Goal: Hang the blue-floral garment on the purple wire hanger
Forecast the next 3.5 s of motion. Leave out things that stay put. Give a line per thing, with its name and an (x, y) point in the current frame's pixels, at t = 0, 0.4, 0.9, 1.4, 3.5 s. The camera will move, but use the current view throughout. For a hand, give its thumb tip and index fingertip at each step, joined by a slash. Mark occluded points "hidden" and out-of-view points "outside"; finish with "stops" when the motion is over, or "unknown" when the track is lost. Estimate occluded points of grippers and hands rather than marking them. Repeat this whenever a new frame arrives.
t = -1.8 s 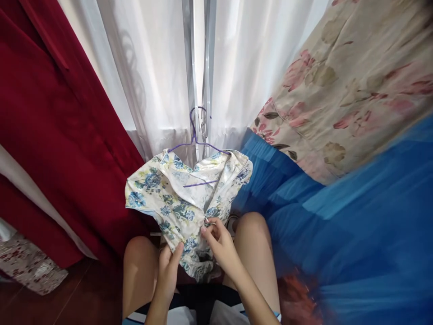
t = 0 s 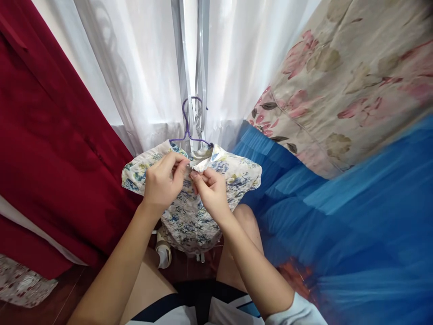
blue-floral white garment: (191, 200) (190, 190) (204, 229) (235, 272) (195, 199)
left hand: (187, 161)/(187, 164) (117, 162)/(123, 169) (193, 210)/(194, 213) (227, 263)/(228, 254) (139, 163)/(140, 165)
right hand: (192, 173)/(196, 184) (203, 202)/(206, 213) (203, 253)/(203, 239) (250, 237)/(258, 241) (262, 168)/(251, 177)

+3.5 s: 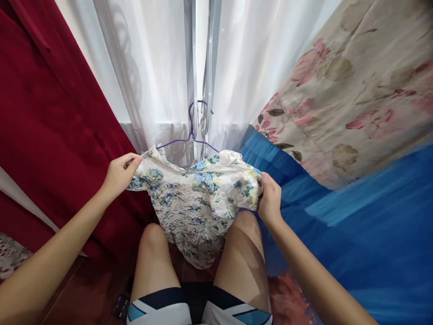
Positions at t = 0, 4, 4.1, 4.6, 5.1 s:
blue-floral white garment: (195, 200) (191, 214) (193, 210) (188, 211) (185, 212)
left hand: (143, 161)/(144, 164) (177, 263)/(191, 244) (183, 268)/(189, 248) (182, 270)/(180, 255) (166, 265)/(162, 256)
right hand: (264, 174)/(252, 182) (215, 256)/(213, 254) (209, 251)/(208, 252) (207, 248)/(210, 255) (209, 256)/(212, 265)

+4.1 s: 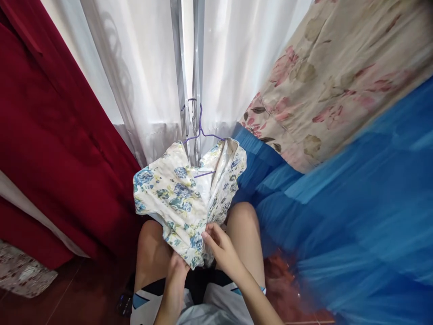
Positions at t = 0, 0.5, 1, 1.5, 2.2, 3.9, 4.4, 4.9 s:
blue-floral white garment: (189, 200) (184, 201) (182, 203) (201, 190) (195, 196) (223, 204) (215, 254) (200, 263)
left hand: (183, 250)/(187, 235) (182, 251)/(180, 240) (167, 248)/(163, 243) (199, 242)/(199, 244) (199, 215)/(203, 207) (225, 202)/(228, 204) (224, 223)/(227, 226) (204, 233)/(212, 228)
right hand: (205, 233)/(204, 235) (203, 231)/(206, 237) (205, 237)/(208, 245) (200, 241)/(203, 249) (207, 151)/(207, 160) (219, 196)/(220, 205) unknown

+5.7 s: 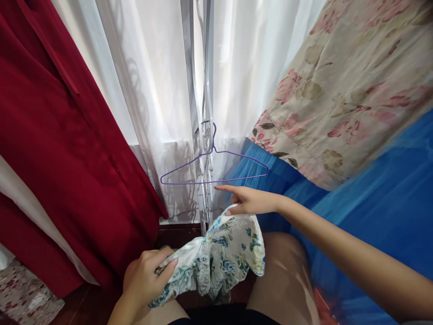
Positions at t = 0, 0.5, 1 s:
blue-floral white garment: (213, 257) (199, 251) (190, 263)
left hand: (174, 259)/(174, 261) (151, 234)/(151, 236) (130, 235)/(131, 245)
right hand: (227, 213)/(215, 188) (218, 191)/(231, 199) (222, 196)/(236, 203)

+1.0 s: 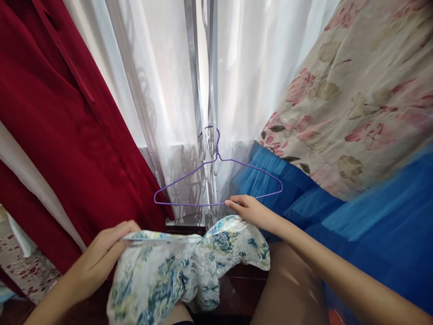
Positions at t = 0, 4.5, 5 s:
blue-floral white garment: (189, 269) (199, 232) (199, 229)
purple wire hanger: (218, 179) (202, 168) (202, 168)
left hand: (133, 237)/(133, 247) (182, 263)/(199, 253) (203, 281)/(197, 262)
right hand: (225, 203)/(240, 211) (241, 311)/(231, 294) (223, 273)/(227, 285)

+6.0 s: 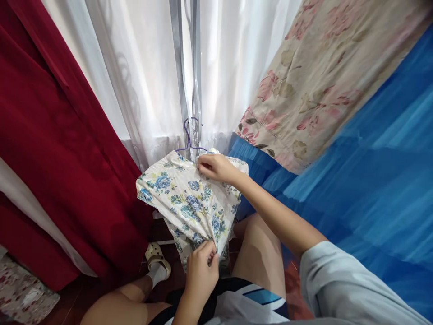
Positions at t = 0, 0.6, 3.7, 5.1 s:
blue-floral white garment: (191, 200) (195, 205) (204, 219) (199, 203)
left hand: (212, 253)/(214, 259) (190, 170)/(190, 159) (190, 215)/(197, 222) (165, 211)/(166, 215)
right hand: (203, 171)/(204, 175) (201, 163)/(201, 167) (241, 209)/(230, 199) (214, 157)/(214, 160)

